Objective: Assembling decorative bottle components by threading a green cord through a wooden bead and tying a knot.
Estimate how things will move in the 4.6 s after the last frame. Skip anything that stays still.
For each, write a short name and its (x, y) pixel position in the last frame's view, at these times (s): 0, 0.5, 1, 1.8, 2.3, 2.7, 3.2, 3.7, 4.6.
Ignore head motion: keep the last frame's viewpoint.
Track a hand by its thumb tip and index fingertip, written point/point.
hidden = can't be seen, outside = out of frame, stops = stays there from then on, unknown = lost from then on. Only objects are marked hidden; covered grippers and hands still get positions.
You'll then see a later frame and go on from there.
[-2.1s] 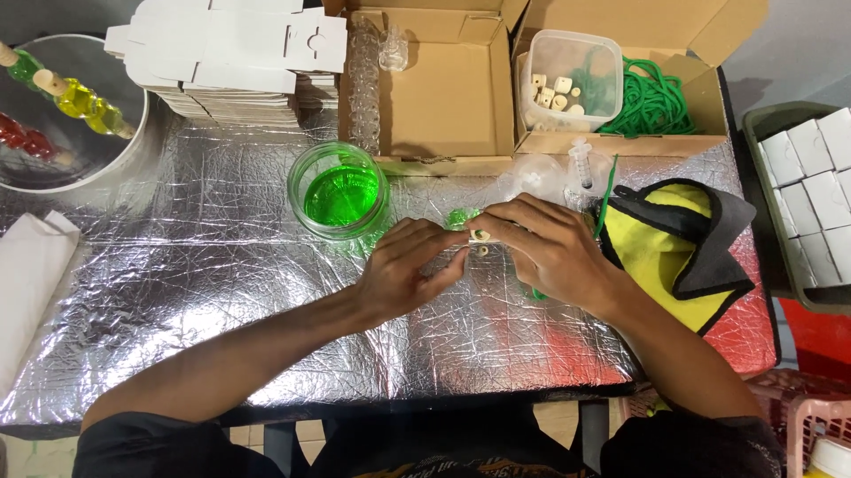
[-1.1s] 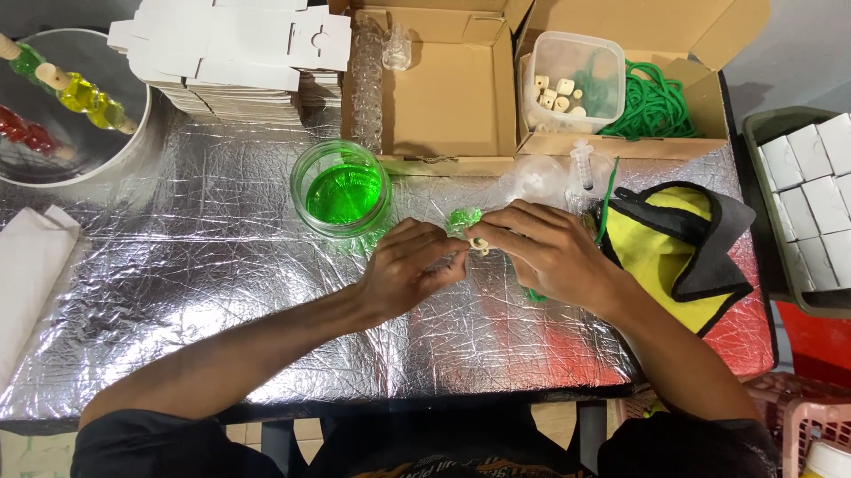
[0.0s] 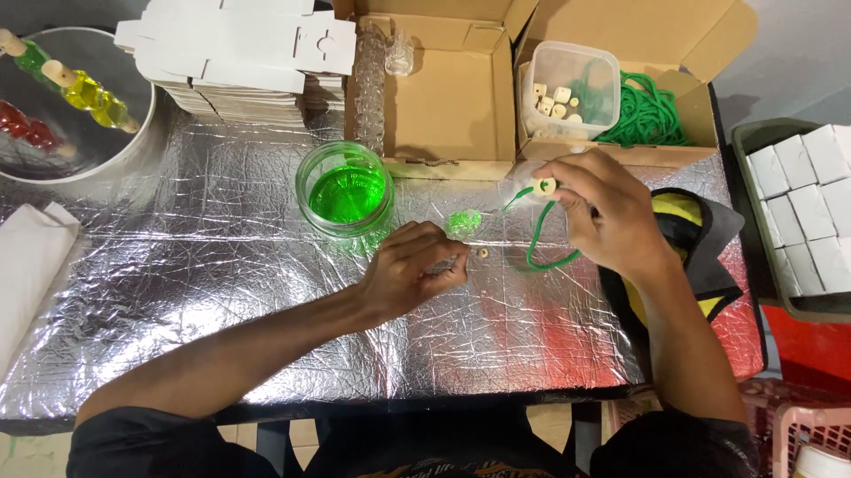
wooden cube bead cap: (545, 187) (479, 237) (464, 259) (465, 261) (463, 247) (466, 249) (473, 256) (494, 236) (489, 247)
green cord: (535, 255) (507, 283) (494, 291) (517, 238) (496, 245) (481, 275) stops
left hand: (461, 259)/(464, 258) (468, 271)/(469, 235) (465, 273)/(470, 242) (475, 268)/(479, 254) (473, 262)/(476, 238) (478, 267)/(484, 235) (480, 276)/(471, 214) (479, 277)/(475, 218) (471, 257)/(478, 248)
right hand: (556, 187)/(539, 171) (483, 254)/(488, 231) (467, 277)/(473, 258) (575, 170)/(573, 172) (594, 170)/(595, 160) (503, 262)/(458, 250) (486, 273)/(467, 248) (502, 250)/(486, 228) (519, 242)/(506, 227)

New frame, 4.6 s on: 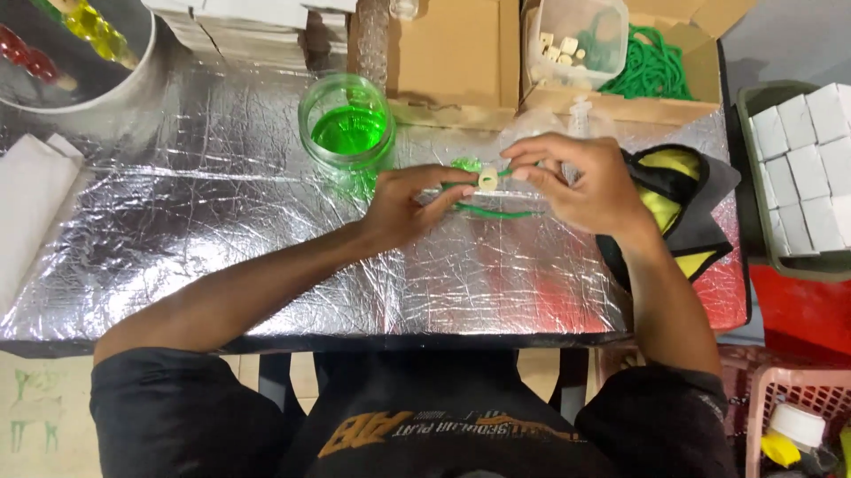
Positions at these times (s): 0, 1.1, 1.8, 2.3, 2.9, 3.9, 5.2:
wooden cube bead cap: (488, 178) (473, 184) (468, 178) (485, 180) (562, 113) (477, 188) (482, 218)
green cord: (479, 206) (480, 204) (468, 216) (486, 233) (506, 170) (447, 234) (442, 222)
left hand: (470, 189)/(477, 178) (466, 189)/(465, 183) (463, 195)/(454, 197) (478, 198)/(472, 198) (479, 204)/(495, 193) (485, 213)/(487, 178) (483, 234)/(457, 171)
right hand: (517, 173)/(505, 158) (494, 195)/(478, 143) (477, 226)/(458, 219) (501, 200)/(480, 158) (563, 121)/(552, 100) (483, 198)/(489, 181) (489, 232)/(468, 195)

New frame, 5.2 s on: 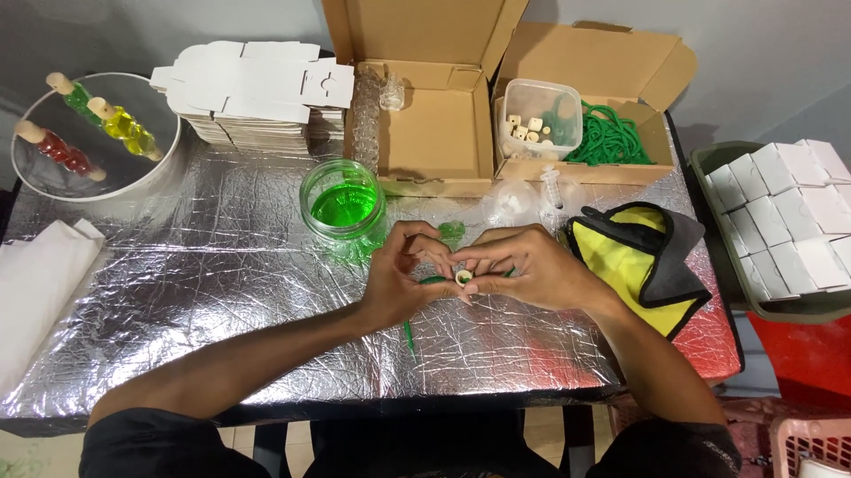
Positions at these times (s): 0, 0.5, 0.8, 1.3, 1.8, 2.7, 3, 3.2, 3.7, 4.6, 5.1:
wooden cube bead cap: (463, 278) (456, 273) (458, 259) (516, 188) (521, 185) (451, 241) (453, 244) (456, 247) (462, 250) (459, 246) (486, 209)
green cord: (425, 283) (407, 317) (424, 296) (475, 240) (491, 254) (429, 296) (458, 269) (437, 292) (430, 282) (450, 291) (457, 265)
left hand: (465, 292)/(438, 236) (436, 257)/(472, 229) (443, 254)/(477, 255) (453, 263)/(471, 286) (469, 295)/(492, 289) (459, 252)/(458, 242) (460, 257)/(461, 247) (458, 257)/(458, 252) (450, 228)/(461, 268) (454, 256)/(480, 259) (462, 268)/(480, 254)
right hand: (468, 290)/(448, 258) (461, 283)/(441, 259) (471, 265)/(448, 253) (515, 195)/(502, 168) (520, 191)/(520, 169) (470, 246)/(459, 223) (477, 238)/(461, 220) (468, 257)/(449, 234) (471, 257)/(455, 238) (468, 250)/(448, 236) (492, 216)/(474, 197)

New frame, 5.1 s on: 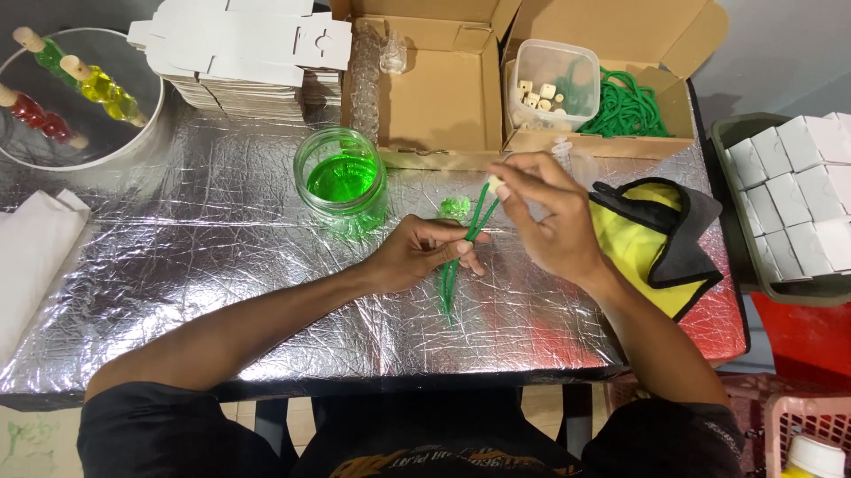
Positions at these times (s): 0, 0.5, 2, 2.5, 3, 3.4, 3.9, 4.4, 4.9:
wooden cube bead cap: (497, 185) (543, 145) (558, 139) (561, 138) (588, 124) (578, 139) (480, 263) (462, 243) (471, 231)
green cord: (464, 244) (490, 218) (510, 210) (504, 206) (528, 205) (522, 202) (469, 296) (464, 293) (476, 279)
left hand: (469, 247)/(488, 233) (469, 248)/(486, 230) (478, 282)/(485, 281) (478, 281)/(489, 273) (473, 281)/(488, 282) (480, 294)/(489, 290) (440, 263)/(487, 222) (447, 244)/(486, 231) (463, 261)/(470, 251)
right hand: (504, 192)/(485, 171) (551, 154)/(554, 130) (565, 145)/(567, 125) (564, 143)/(567, 123) (591, 132)/(591, 113) (583, 146)/(583, 124) (485, 270)/(459, 250) (467, 250)/(445, 233) (480, 235)/(457, 217)

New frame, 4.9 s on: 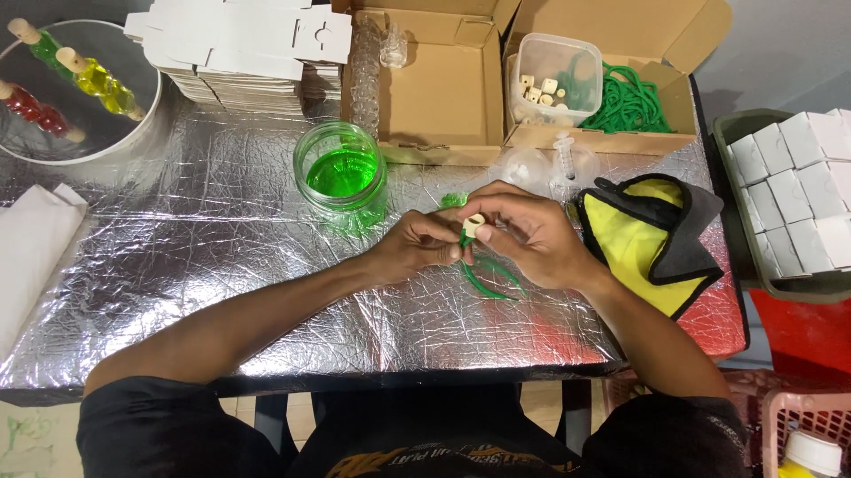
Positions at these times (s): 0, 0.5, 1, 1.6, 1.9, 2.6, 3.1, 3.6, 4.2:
wooden cube bead cap: (473, 226) (513, 186) (546, 144) (575, 130) (583, 129) (589, 127) (484, 236) (460, 230) (470, 218)
green cord: (479, 275) (479, 242) (499, 212) (520, 206) (534, 199) (537, 199) (462, 269) (441, 277) (462, 274)
left hand: (465, 257)/(472, 247) (475, 277)/(485, 270) (474, 272)/(488, 260) (473, 275)/(481, 264) (475, 275)/(481, 270) (472, 279)/(472, 281) (436, 236)/(474, 229) (451, 231)/(488, 221) (473, 233)/(479, 265)
right hand: (483, 230)/(460, 212) (523, 192)/(504, 167) (553, 148)/(544, 122) (582, 135)/(579, 107) (589, 132)/(587, 104) (603, 135)/(586, 103) (482, 251)/(479, 231) (467, 243)/(462, 233) (474, 225)/(468, 212)

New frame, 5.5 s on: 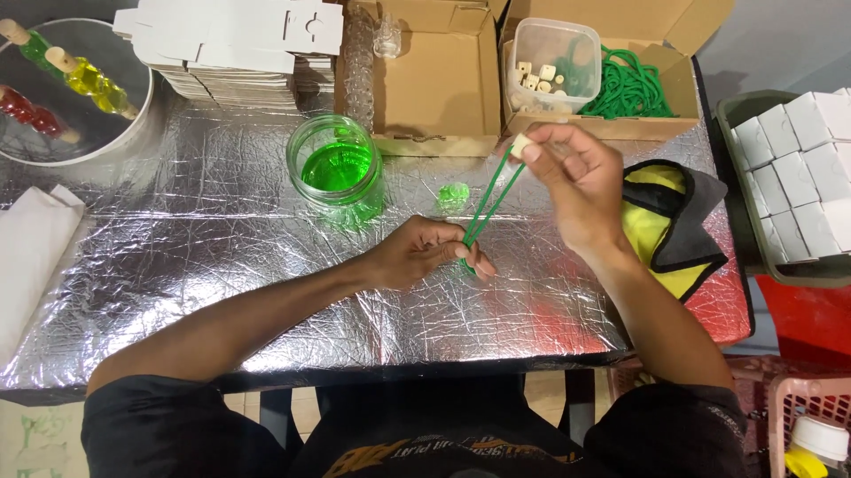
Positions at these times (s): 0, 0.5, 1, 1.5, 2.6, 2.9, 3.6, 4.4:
wooden cube bead cap: (523, 146) (574, 112) (541, 140) (528, 162) (525, 177) (525, 183) (453, 230) (440, 214)
green cord: (487, 212) (511, 192) (508, 221) (505, 235) (504, 256) (503, 262) (495, 281) (483, 282)
left hand: (474, 253)/(481, 273) (477, 256)/(489, 264) (474, 302)/(489, 301) (471, 297)/(472, 297) (471, 299)/(476, 300) (470, 300)/(477, 300) (457, 253)/(474, 213) (449, 233)/(458, 205)
right hand: (527, 153)/(528, 140) (575, 113)/(576, 100) (546, 142)/(545, 125) (540, 166)/(524, 151) (540, 183)/(508, 165) (529, 204)/(497, 191) (458, 241)/(457, 261) (452, 243)/(454, 270)

